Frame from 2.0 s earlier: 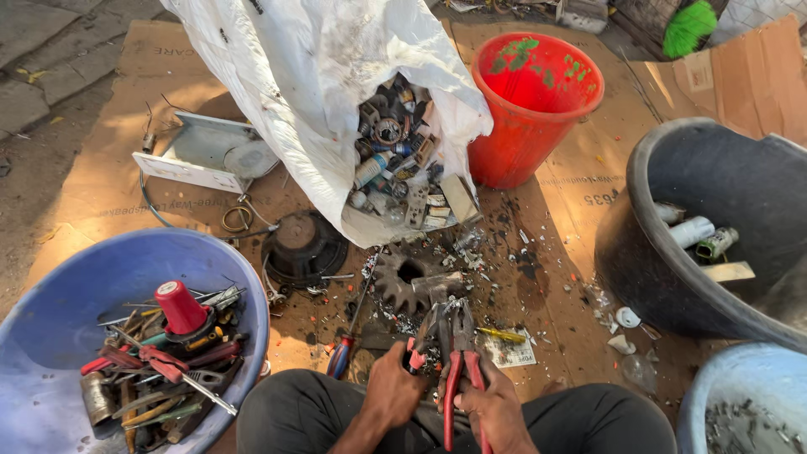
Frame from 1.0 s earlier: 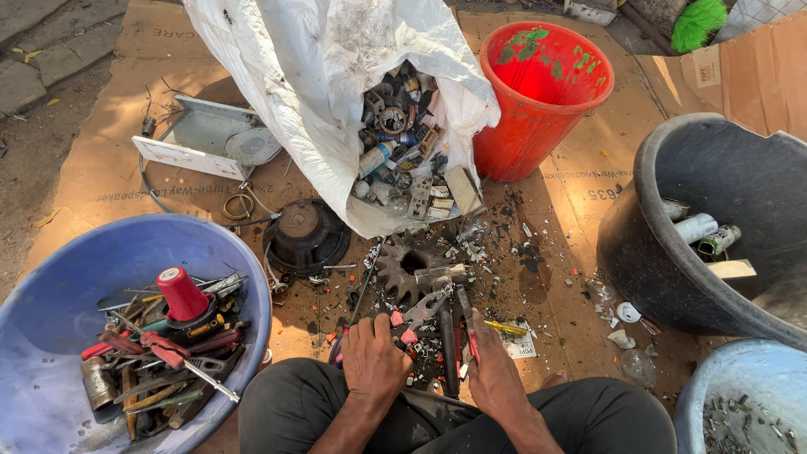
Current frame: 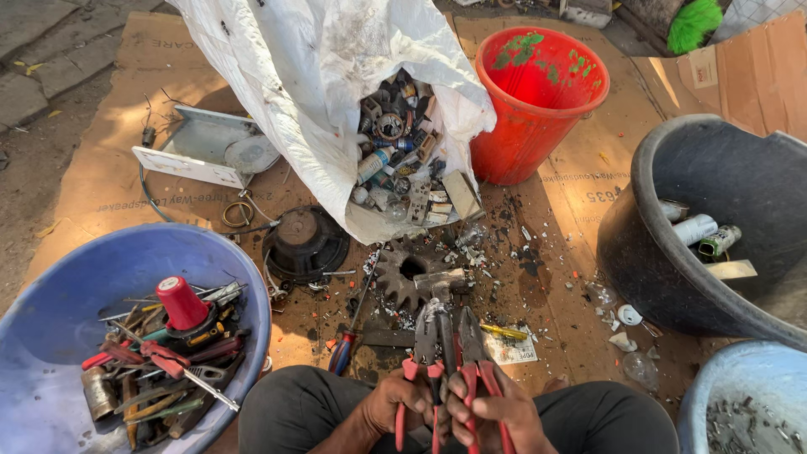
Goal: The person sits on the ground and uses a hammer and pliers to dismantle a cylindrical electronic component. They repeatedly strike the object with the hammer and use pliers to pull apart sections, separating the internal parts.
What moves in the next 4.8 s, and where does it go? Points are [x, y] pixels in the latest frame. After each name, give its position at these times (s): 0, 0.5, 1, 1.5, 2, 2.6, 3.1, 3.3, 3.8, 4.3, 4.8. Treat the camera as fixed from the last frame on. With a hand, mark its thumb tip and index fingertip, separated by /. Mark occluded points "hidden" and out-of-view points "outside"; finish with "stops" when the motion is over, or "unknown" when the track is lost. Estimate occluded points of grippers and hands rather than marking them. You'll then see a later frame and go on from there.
pink and black handled pliers: [424, 363] [416, 353] [424, 353] [419, 354] [414, 344] [421, 343] [420, 349] [425, 347] [425, 344] [429, 344] [421, 357]
red handled pliers: [477, 364] [477, 355] [475, 350] [482, 351] [474, 341] [462, 340] [452, 346] [449, 343] [445, 339] [454, 346] [458, 355]
left hand: [415, 411]/[450, 392] [418, 382]/[434, 357] [417, 387]/[437, 371] [410, 386]/[433, 371] [420, 374]/[425, 350] [434, 365]/[405, 310] [427, 368]/[408, 312] [435, 368]/[404, 318] [433, 366]/[415, 343] [440, 361]/[418, 338] [433, 383]/[433, 359]
right hand: [479, 398]/[462, 374] [474, 389]/[482, 336] [471, 383]/[481, 331] [478, 374]/[479, 319] [477, 364]/[480, 314] [453, 357]/[471, 310] [450, 361]/[463, 316] [448, 356]/[459, 314] [449, 364]/[454, 319] [454, 369]/[467, 317] [450, 390]/[454, 331]

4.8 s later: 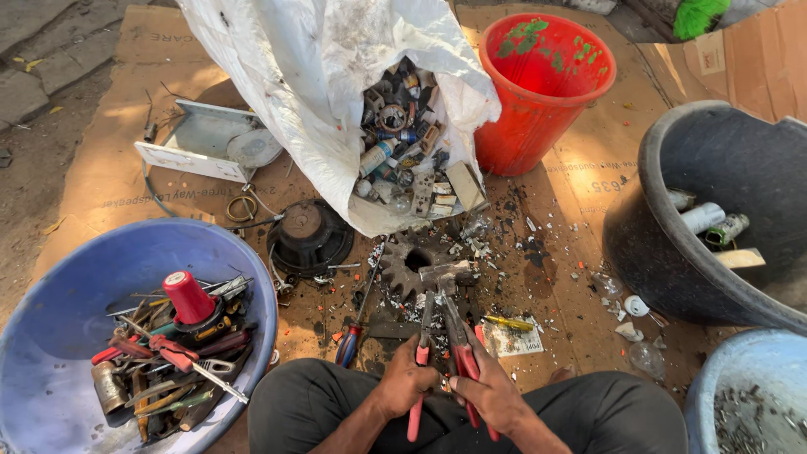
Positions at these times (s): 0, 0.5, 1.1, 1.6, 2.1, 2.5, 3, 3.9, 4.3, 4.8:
pink and black handled pliers: [424, 351] [425, 350] [421, 338] [426, 340] [424, 343] [424, 338] [412, 325] [383, 324] [381, 309] [439, 352]
red handled pliers: [460, 348] [468, 341] [460, 338] [461, 336] [458, 339] [463, 327] [468, 349] [466, 334] [454, 350] [447, 362]
small silvery metal component: [440, 291] [440, 295] [431, 289] [435, 291] [434, 292] [432, 296] [436, 296] [374, 273] [367, 259] [477, 317]
left hand: [436, 377]/[435, 353] [436, 378]/[443, 360] [433, 362]/[426, 341] [437, 367]/[430, 343] [438, 367]/[431, 346] [441, 357]/[439, 356] [413, 322]/[400, 310] [398, 342]/[389, 326] [393, 323]/[378, 312] [449, 364]/[429, 334]
right hand: [452, 384]/[456, 325] [467, 378]/[463, 348] [459, 371]/[455, 337] [461, 371]/[458, 331] [453, 374]/[453, 332] [469, 325]/[462, 294] [462, 384]/[466, 348] [460, 366]/[455, 341] [452, 372]/[450, 349] [460, 320]/[460, 304]

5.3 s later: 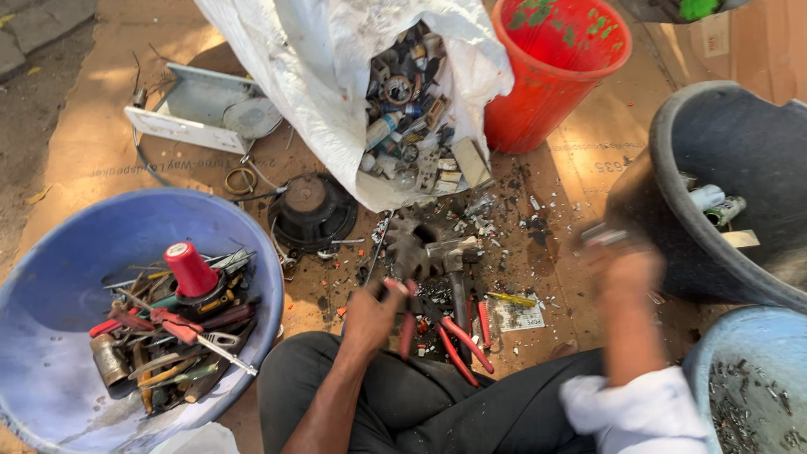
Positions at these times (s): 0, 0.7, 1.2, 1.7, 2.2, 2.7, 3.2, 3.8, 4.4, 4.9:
pink and black handled pliers: [407, 298] [334, 260] [335, 274] [431, 288] [524, 253] [502, 257] [537, 240] [439, 320] [441, 309] [444, 313]
small dark cylindrical component: hidden hidden hidden hidden hidden hidden [398, 236] [411, 243] [424, 246] [429, 253]
left hand: [403, 286]/[400, 289] [346, 267]/[347, 268] [345, 274]/[345, 278] [420, 295]/[419, 303] [415, 263]/[406, 266] [445, 183]/[433, 185] [407, 231]/[410, 221] [406, 242]/[413, 240] [419, 247]/[428, 246] [425, 252]/[427, 250]
right hand: [586, 246]/[587, 233] [410, 299]/[411, 296] [345, 224]/[347, 209] [450, 320]/[444, 313] [525, 274]/[525, 279] [506, 272]/[510, 283] [566, 301]/[555, 287] [476, 380]/[442, 330] [484, 369]/[452, 346] [480, 365]/[451, 348]

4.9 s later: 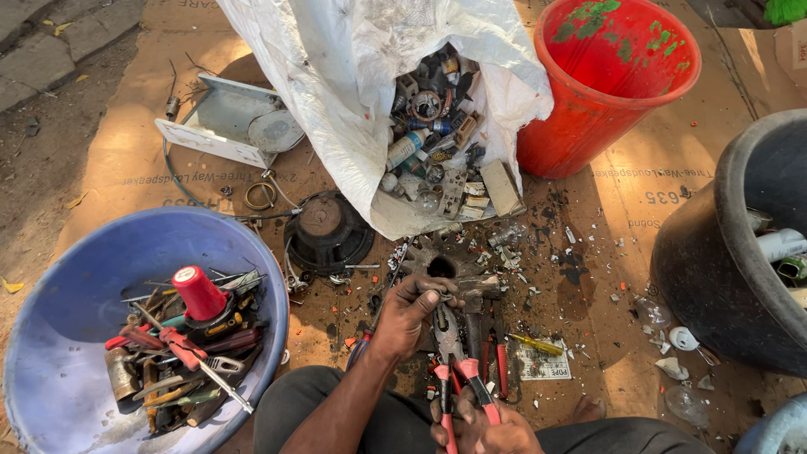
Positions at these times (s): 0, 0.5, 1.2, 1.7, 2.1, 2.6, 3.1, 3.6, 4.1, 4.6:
pink and black handled pliers: [453, 363] [457, 371] [460, 351] [461, 349] [458, 355] [450, 367] [448, 370] [447, 385] hidden hidden
small dark cylindrical component: [440, 295] [445, 304] [424, 285] [420, 300] [410, 297] [402, 305] [406, 296] [410, 288] [467, 352] [454, 349]
left hand: [436, 293]/[438, 291] [448, 303]/[450, 301] [424, 295]/[431, 279] [427, 308]/[427, 289] [420, 295]/[416, 292] [414, 288]/[407, 294] [420, 301]/[405, 312] [396, 275]/[411, 294] [446, 314]/[459, 335] [431, 321]/[443, 349]
right hand: [487, 431]/[459, 403] [467, 445]/[453, 383] [477, 410]/[462, 393] [470, 392]/[467, 365] [466, 388]/[474, 370] [468, 405]/[464, 380] [473, 398]/[468, 375] [469, 428]/[456, 387] [463, 362]/[462, 354] [456, 378]/[463, 363]

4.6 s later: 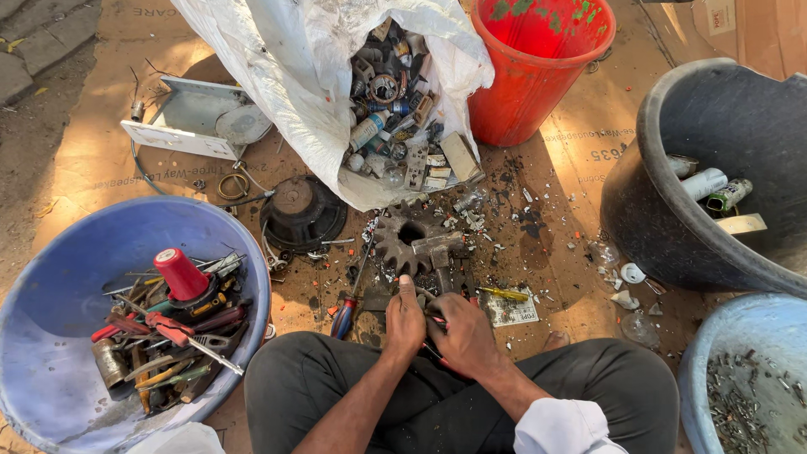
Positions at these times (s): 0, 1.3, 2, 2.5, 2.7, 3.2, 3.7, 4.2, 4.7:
small dark cylindrical component: [426, 299] [453, 309] [456, 307] [453, 311] [454, 310] [445, 301] [385, 259] [370, 247] [376, 262]
left hand: [404, 279]/[418, 305] [441, 281]/[438, 300] [444, 282]/[441, 298] [444, 281]/[443, 302] [443, 282]/[444, 297] [441, 281]/[435, 300] [371, 242]/[393, 247] [352, 230]/[377, 253] [375, 236]/[391, 266]
right hand: [428, 319]/[434, 306] [452, 319]/[453, 317] [452, 320]/[450, 321] [443, 324]/[447, 338] [446, 325]/[451, 328] [445, 316]/[447, 306] [444, 350]/[453, 341] [451, 373]/[436, 349] [465, 381]/[425, 339]

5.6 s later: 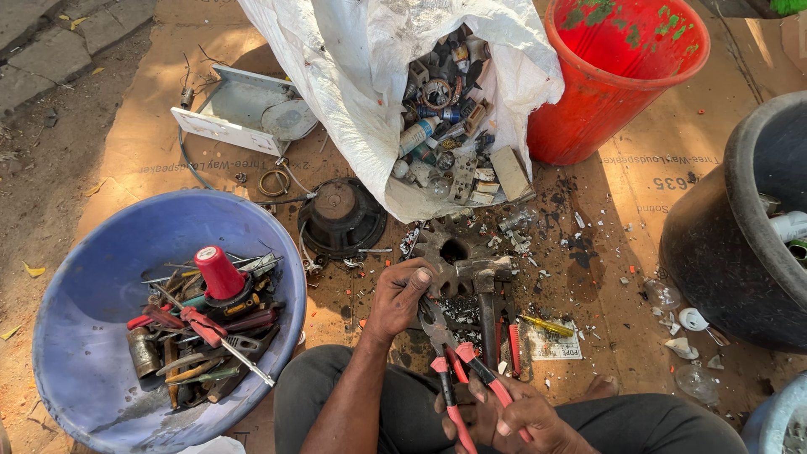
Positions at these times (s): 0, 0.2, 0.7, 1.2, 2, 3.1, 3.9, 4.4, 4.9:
pink and black handled pliers: [450, 353] [456, 350] [459, 334] [457, 340] [484, 344] [476, 357] [471, 366] [472, 362] [473, 357]
left hand: [427, 272]/[435, 291] [440, 268]/[427, 287] [422, 256]/[431, 282] [423, 272]/[407, 313] [453, 293]/[439, 309] [444, 295]/[441, 289] [427, 300]/[419, 314] [421, 295]/[411, 312] [433, 295]/[435, 314]
right hand: [508, 426]/[481, 398] [487, 416]/[462, 383] [492, 380]/[481, 356] [492, 385]/[480, 362] [515, 398]/[504, 365] [500, 415]/[491, 371] [509, 399]/[503, 384] [513, 402]/[505, 387] [502, 403]/[496, 383]

